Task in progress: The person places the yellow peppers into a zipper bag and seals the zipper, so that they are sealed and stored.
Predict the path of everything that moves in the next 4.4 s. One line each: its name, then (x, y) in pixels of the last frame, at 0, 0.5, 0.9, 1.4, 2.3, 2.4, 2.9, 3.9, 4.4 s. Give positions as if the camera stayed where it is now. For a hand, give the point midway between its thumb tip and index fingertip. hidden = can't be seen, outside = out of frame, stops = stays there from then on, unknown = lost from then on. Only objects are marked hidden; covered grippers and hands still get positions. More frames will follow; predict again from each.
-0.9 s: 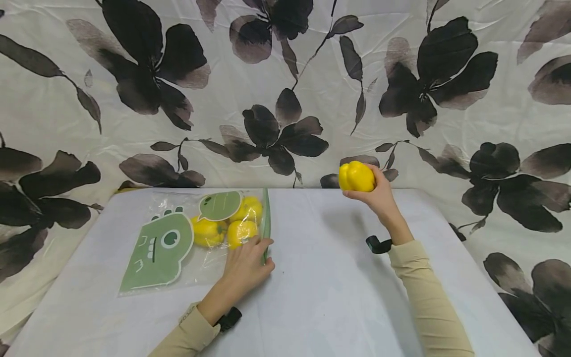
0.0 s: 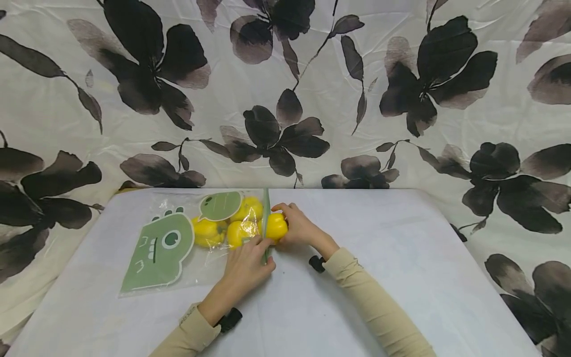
yellow bell pepper: (274, 227) (275, 224) (275, 223) (268, 227) (244, 233) stops
yellow bell pepper: (242, 234) (242, 234) (242, 234) (231, 236) (212, 242) stops
yellow bell pepper: (208, 231) (208, 231) (208, 231) (203, 229) (197, 217) stops
left hand: (264, 251) (265, 250) (266, 248) (266, 248) (268, 244) (269, 244) (266, 246) (259, 262) (260, 261)
right hand: (267, 226) (273, 224) (274, 226) (271, 228) (267, 237) (267, 238) (266, 237) (260, 267) (261, 265)

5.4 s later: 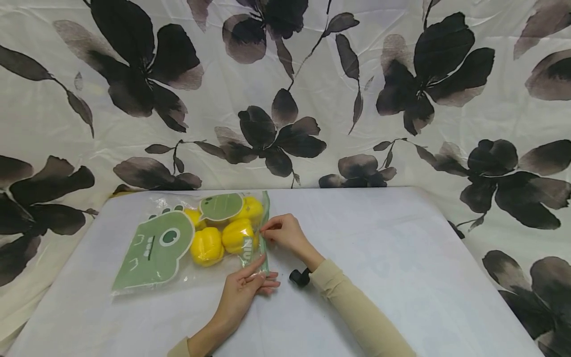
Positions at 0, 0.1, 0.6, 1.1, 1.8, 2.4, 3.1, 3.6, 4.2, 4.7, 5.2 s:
yellow bell pepper: (239, 236) (239, 236) (239, 236) (239, 236) (239, 236) (239, 236) (239, 236) (239, 236) (234, 237) (263, 235) hidden
clear zipper bag with green dinosaur print: (195, 240) (195, 240) (196, 240) (194, 240) (196, 240) (197, 241) (197, 240) (197, 240) (197, 240) (230, 237) hidden
yellow bell pepper: (207, 246) (207, 246) (207, 246) (207, 246) (207, 246) (207, 246) (207, 246) (207, 246) (206, 248) (237, 243) hidden
yellow bell pepper: (193, 221) (193, 221) (193, 221) (193, 221) (193, 221) (193, 221) (193, 221) (193, 221) (191, 223) (223, 219) hidden
left hand: (259, 262) (259, 263) (260, 263) (259, 262) (260, 264) (261, 264) (219, 261) (140, 241) (141, 249) (178, 242) unknown
right hand: (255, 232) (254, 228) (254, 227) (255, 223) (256, 212) (254, 195) (256, 223) (257, 223) (257, 223) (283, 220) unknown

